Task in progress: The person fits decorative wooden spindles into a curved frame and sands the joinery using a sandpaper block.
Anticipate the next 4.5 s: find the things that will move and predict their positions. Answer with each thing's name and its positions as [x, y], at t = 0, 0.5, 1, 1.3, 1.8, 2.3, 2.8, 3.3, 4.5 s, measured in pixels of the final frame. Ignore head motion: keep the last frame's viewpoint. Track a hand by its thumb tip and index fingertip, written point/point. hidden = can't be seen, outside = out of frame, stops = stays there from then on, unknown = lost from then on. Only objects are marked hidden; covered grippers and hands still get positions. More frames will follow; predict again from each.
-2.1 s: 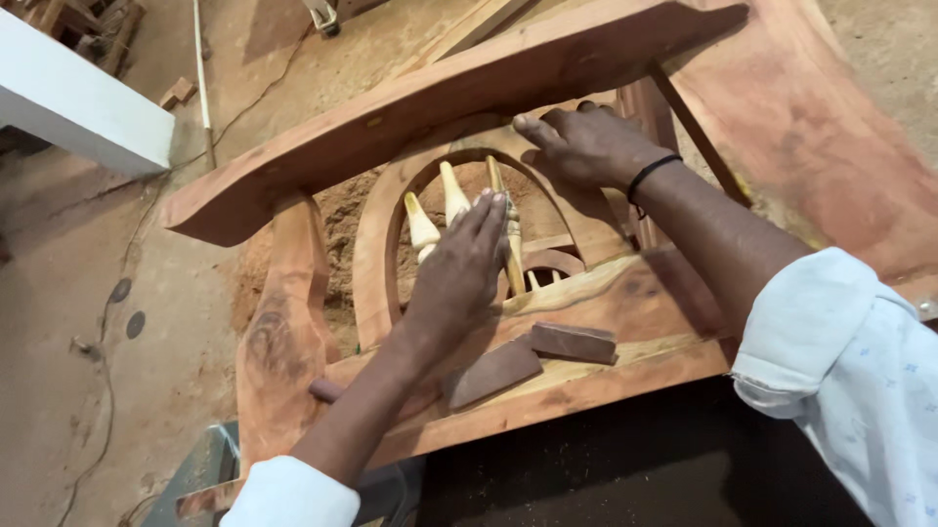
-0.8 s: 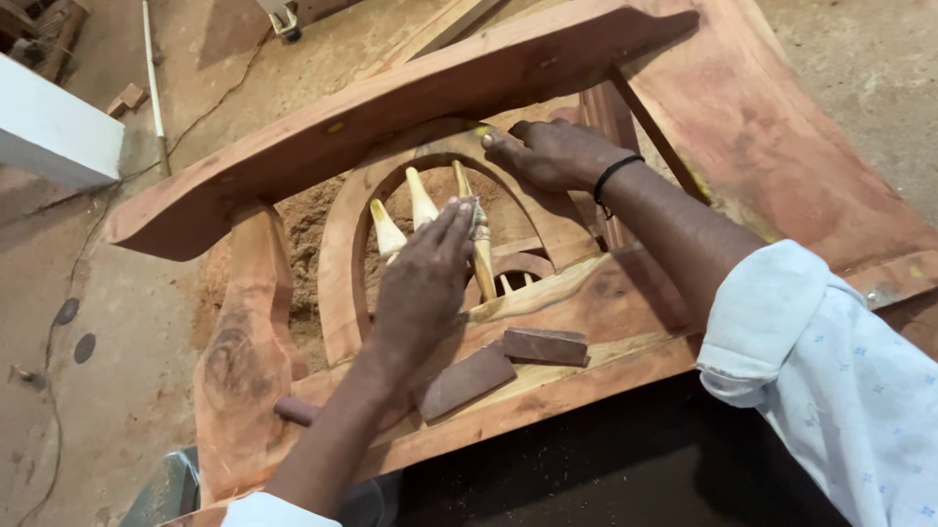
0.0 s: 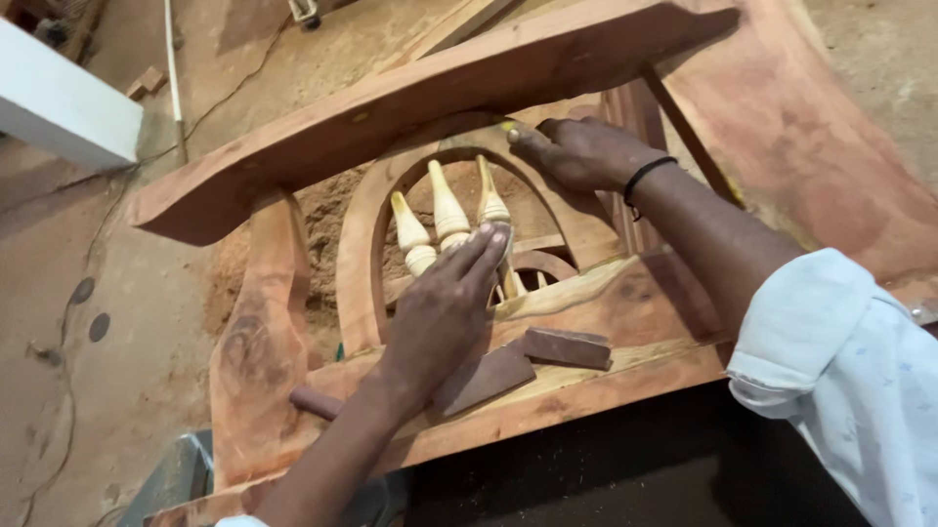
small folded sandpaper piece: [503, 237] [495, 218] [470, 213] [486, 207] [512, 203] [523, 200] [527, 199] [515, 197] [519, 197]
left hand: [479, 269]/[500, 226] [489, 253]/[495, 221] [477, 221]/[476, 195] [493, 213]/[489, 193] [508, 208]/[505, 193] [520, 207]/[519, 208] [516, 202]/[516, 196] [508, 205]/[507, 184] [523, 207]/[518, 188]
right hand: [512, 132]/[547, 146] [511, 135]/[561, 176] [508, 135]/[545, 161] [506, 136]/[545, 169] [507, 134]/[545, 163] [513, 139]/[551, 160] [506, 136]/[550, 165] [508, 139]/[546, 149] [509, 138]/[546, 152]

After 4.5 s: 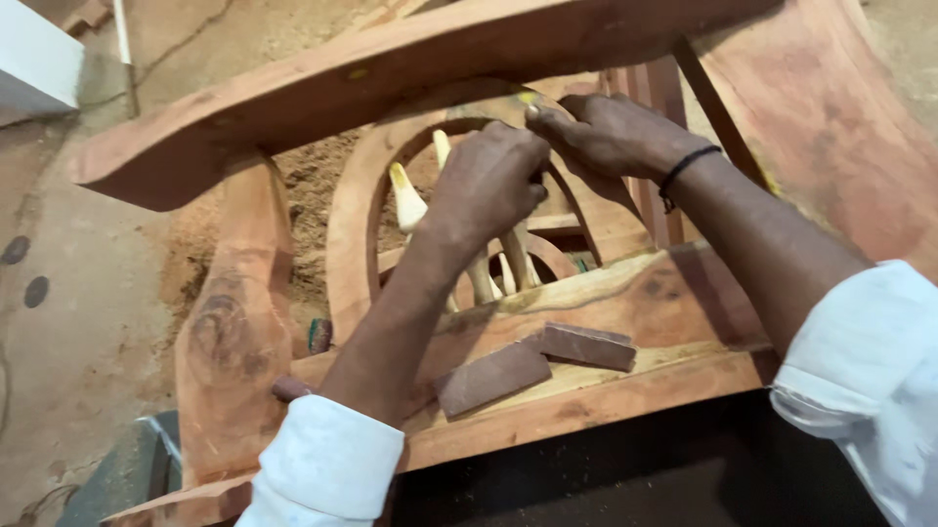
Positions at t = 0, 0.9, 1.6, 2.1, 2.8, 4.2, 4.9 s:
small folded sandpaper piece: [536, 179] hidden [512, 181] [509, 178] [519, 177] stops
left hand: [540, 190]/[536, 168] [550, 190]/[552, 192] [510, 187]/[511, 157] [508, 183]/[500, 160] [509, 173]/[496, 155] [467, 163]/[465, 143] [472, 157]/[467, 139]
right hand: [531, 110]/[564, 130] [536, 107]/[580, 148] [538, 106]/[572, 129] [544, 102]/[589, 146] [542, 111]/[567, 86] [508, 197]/[506, 175] [515, 197]/[514, 178]

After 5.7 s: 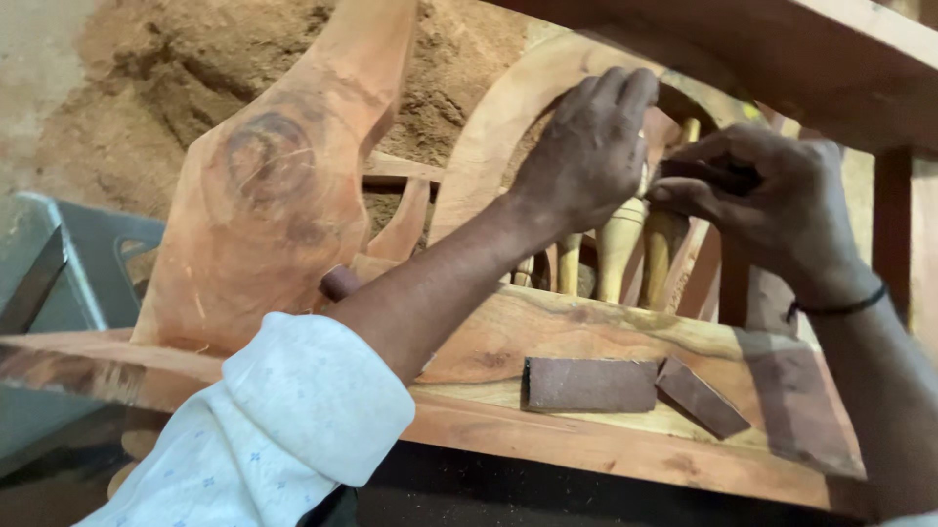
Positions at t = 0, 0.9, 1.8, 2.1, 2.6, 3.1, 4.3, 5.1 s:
small folded sandpaper piece: [701, 177] [700, 174] [723, 185] [697, 177] [687, 169] [707, 184] [704, 209] [673, 207]
left hand: [631, 128]/[642, 101] [616, 133]/[642, 110] [617, 131]/[644, 102] [623, 134]/[645, 104] [623, 135]/[646, 102] [622, 133]/[645, 103] [616, 127]/[644, 99] [618, 108]/[638, 73]
right hand: [676, 191]/[686, 162] [684, 196]/[691, 153] [701, 197]/[717, 166] [673, 195]/[695, 167] [671, 185]/[694, 164] [675, 195]/[694, 174] [709, 220]/[709, 202] [700, 230]/[687, 191]

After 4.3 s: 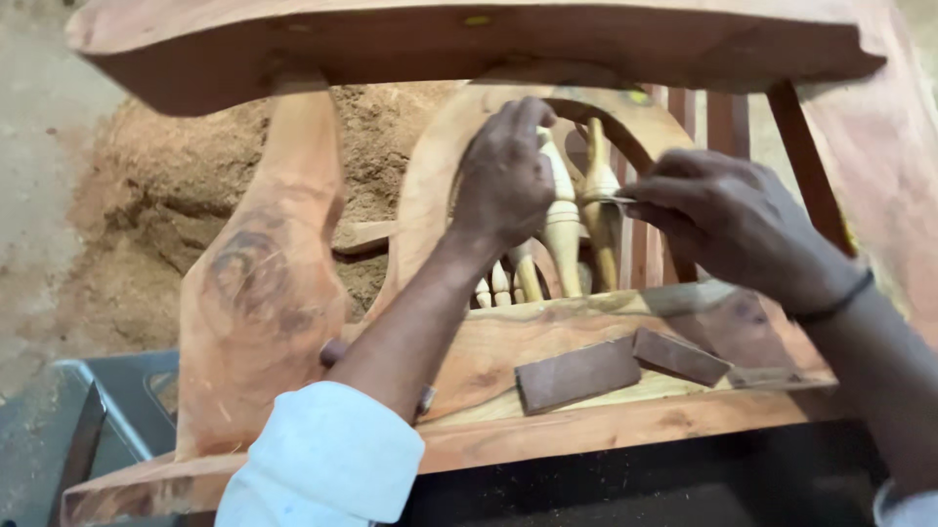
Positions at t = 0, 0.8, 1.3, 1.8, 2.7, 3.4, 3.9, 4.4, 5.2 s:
small folded sandpaper piece: [623, 202] [592, 211] [617, 250] [647, 220] [607, 242] [621, 238] [623, 278] [616, 268] [607, 254]
thin rolled sandpaper tube: [337, 354] [337, 354] [337, 354] [337, 354] [337, 354] [337, 354] [337, 354] [337, 354] [343, 300]
left hand: [529, 155]/[545, 125] [527, 138]/[534, 104] [533, 144]/[535, 101] [539, 140]/[537, 104] [547, 126]/[534, 88] [552, 171]/[552, 139] [556, 169]/[552, 134] [415, 276]/[384, 201] [373, 174]/[339, 109]
right hand: [629, 211]/[625, 195] [620, 223]/[596, 195] [635, 260]/[612, 234] [653, 240]/[645, 207] [604, 238]/[625, 219] [623, 244]/[639, 233] [624, 284]/[646, 265] [615, 286]/[644, 252] [608, 275]/[637, 245]

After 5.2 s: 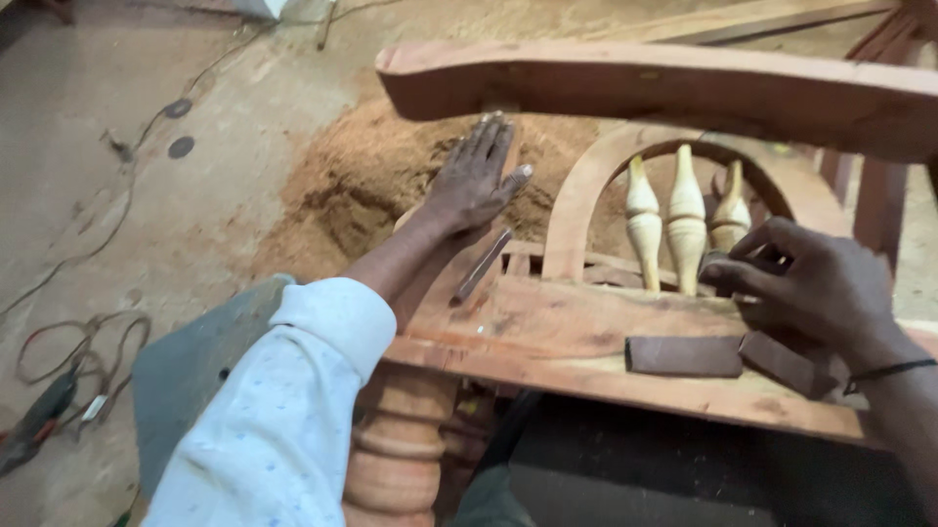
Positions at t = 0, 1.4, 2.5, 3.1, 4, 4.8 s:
small folded sandpaper piece: [717, 266] [730, 246] [715, 269] [711, 263] [674, 246] [665, 241]
thin rolled sandpaper tube: [482, 266] hidden hidden hidden [639, 194] [640, 189]
left hand: [525, 175]/[508, 126] [640, 212]/[623, 200] [639, 197]/[620, 188] [645, 197]/[625, 187] [644, 202]/[621, 188] [651, 213]/[623, 188]
right hand: [716, 283]/[747, 264] [738, 255]/[758, 240] [702, 261]/[732, 250] [702, 256]/[724, 249] [670, 260]/[674, 243] [647, 249]/[660, 236]

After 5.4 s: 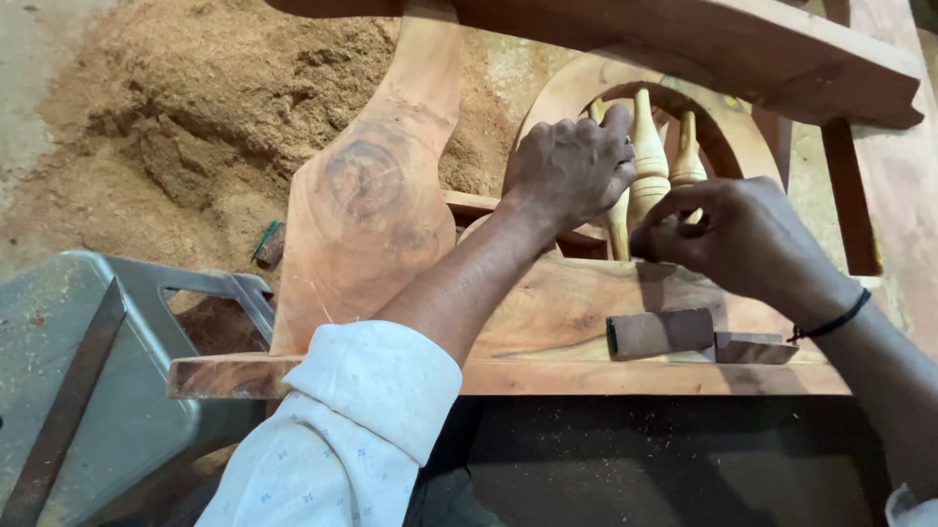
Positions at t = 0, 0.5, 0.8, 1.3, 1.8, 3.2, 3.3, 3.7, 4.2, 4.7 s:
small folded sandpaper piece: [645, 242] [644, 245] [642, 247] [664, 246] [664, 195] [648, 242] [651, 207] [649, 247] [683, 194] [662, 218]
thin rolled sandpaper tube: [627, 143] hidden hidden hidden hidden [613, 158] [612, 159] [605, 162] [602, 158] [614, 148]
left hand: [637, 157]/[606, 136] [633, 153]/[608, 124] [639, 163]/[610, 130] [633, 163]/[609, 136] [634, 163]/[605, 148] [629, 164]/[606, 137] [626, 171]/[604, 141] [622, 167]/[599, 142] [616, 167]/[591, 143] [626, 161]/[603, 140]
right hand: [652, 239]/[652, 223] [641, 230]/[654, 210] [647, 226]/[661, 203] [674, 230]/[687, 217] [671, 203]/[680, 197] [664, 237]/[675, 220] [661, 224]/[674, 211] [658, 238]/[672, 227] [679, 207]/[687, 199] [662, 253]/[662, 236]

